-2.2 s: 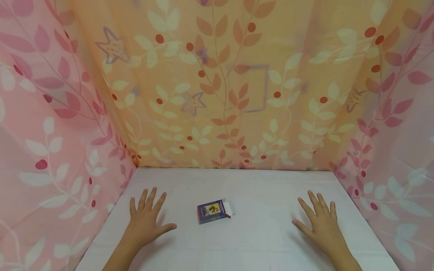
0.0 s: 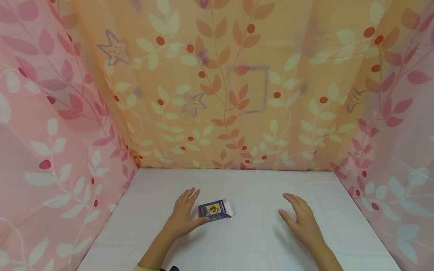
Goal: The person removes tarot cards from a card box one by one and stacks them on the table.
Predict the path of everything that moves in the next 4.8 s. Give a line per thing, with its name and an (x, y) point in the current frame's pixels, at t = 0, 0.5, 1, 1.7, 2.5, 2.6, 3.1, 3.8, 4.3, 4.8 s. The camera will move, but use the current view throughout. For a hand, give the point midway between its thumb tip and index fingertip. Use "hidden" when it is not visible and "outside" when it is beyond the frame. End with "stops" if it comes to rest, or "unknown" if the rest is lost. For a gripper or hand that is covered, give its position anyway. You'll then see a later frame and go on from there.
left hand: (202, 205) (208, 205) (212, 206) (213, 210) (212, 213) (212, 213) (212, 213) (214, 216) (215, 218) (217, 219)
right hand: (281, 204) (272, 202) (262, 200) (250, 200) (245, 202) (245, 202) (244, 203) (241, 205) (238, 209) (236, 214)

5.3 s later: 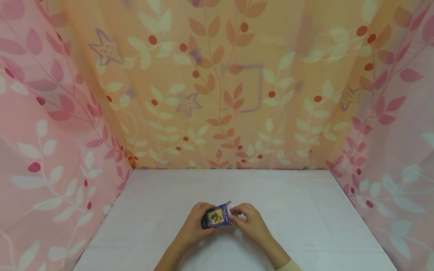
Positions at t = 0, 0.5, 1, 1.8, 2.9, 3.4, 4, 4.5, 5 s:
purple tarot card box: (216, 218) (217, 219) (216, 219) (213, 218) (211, 216) (210, 216) (208, 217) stops
multicolored tarot card with white border: hidden hidden hidden (222, 216) (234, 207) (239, 205) (247, 202) (251, 201) (249, 198)
left hand: (215, 220) (216, 222) (215, 222) (213, 221) (210, 219) (209, 219) (207, 219) stops
right hand: (229, 216) (229, 218) (229, 219) (235, 212) (245, 201) (251, 196) (256, 191) (254, 187) (250, 186)

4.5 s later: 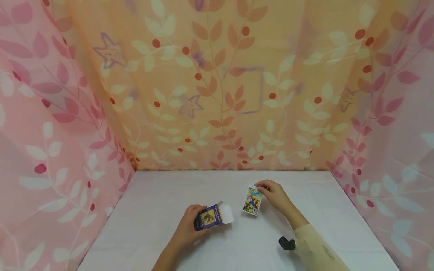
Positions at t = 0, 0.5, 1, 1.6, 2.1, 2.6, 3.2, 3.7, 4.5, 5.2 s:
right hand: (256, 188) (251, 186) (249, 187) (247, 189) (245, 190) (246, 191) (248, 189) (248, 194) (240, 205) (233, 213)

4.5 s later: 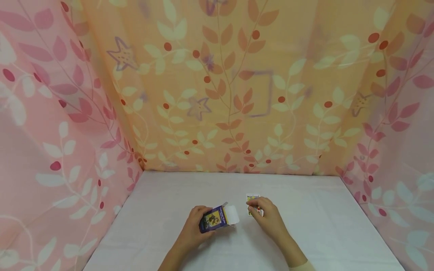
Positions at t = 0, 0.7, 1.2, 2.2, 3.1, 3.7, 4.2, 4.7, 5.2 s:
yellow tarot card with standing figure: hidden hidden hidden hidden (223, 221) (226, 219) (227, 217) (232, 213) (237, 209)
right hand: (247, 208) (239, 216) (234, 221) (231, 223) (234, 222) (235, 219) (236, 217) (243, 211) (248, 207)

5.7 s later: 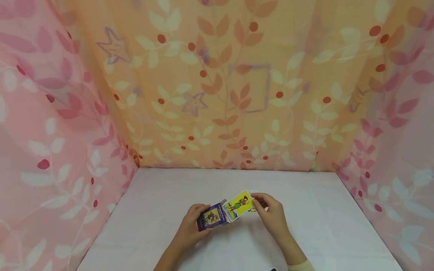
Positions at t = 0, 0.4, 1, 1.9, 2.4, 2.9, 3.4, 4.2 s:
yellow tarot card with standing figure: (239, 205) (244, 203) (247, 199) (250, 196) (252, 198) stops
right hand: (251, 200) (256, 196) (259, 190) (254, 183) (254, 185) (253, 186) (254, 189) (251, 190)

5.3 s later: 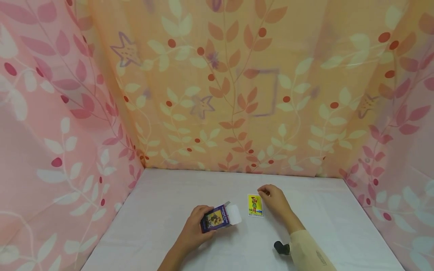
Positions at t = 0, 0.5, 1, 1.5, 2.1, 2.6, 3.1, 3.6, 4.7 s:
right hand: (258, 193) (257, 199) (250, 207) (246, 211) (236, 219) stops

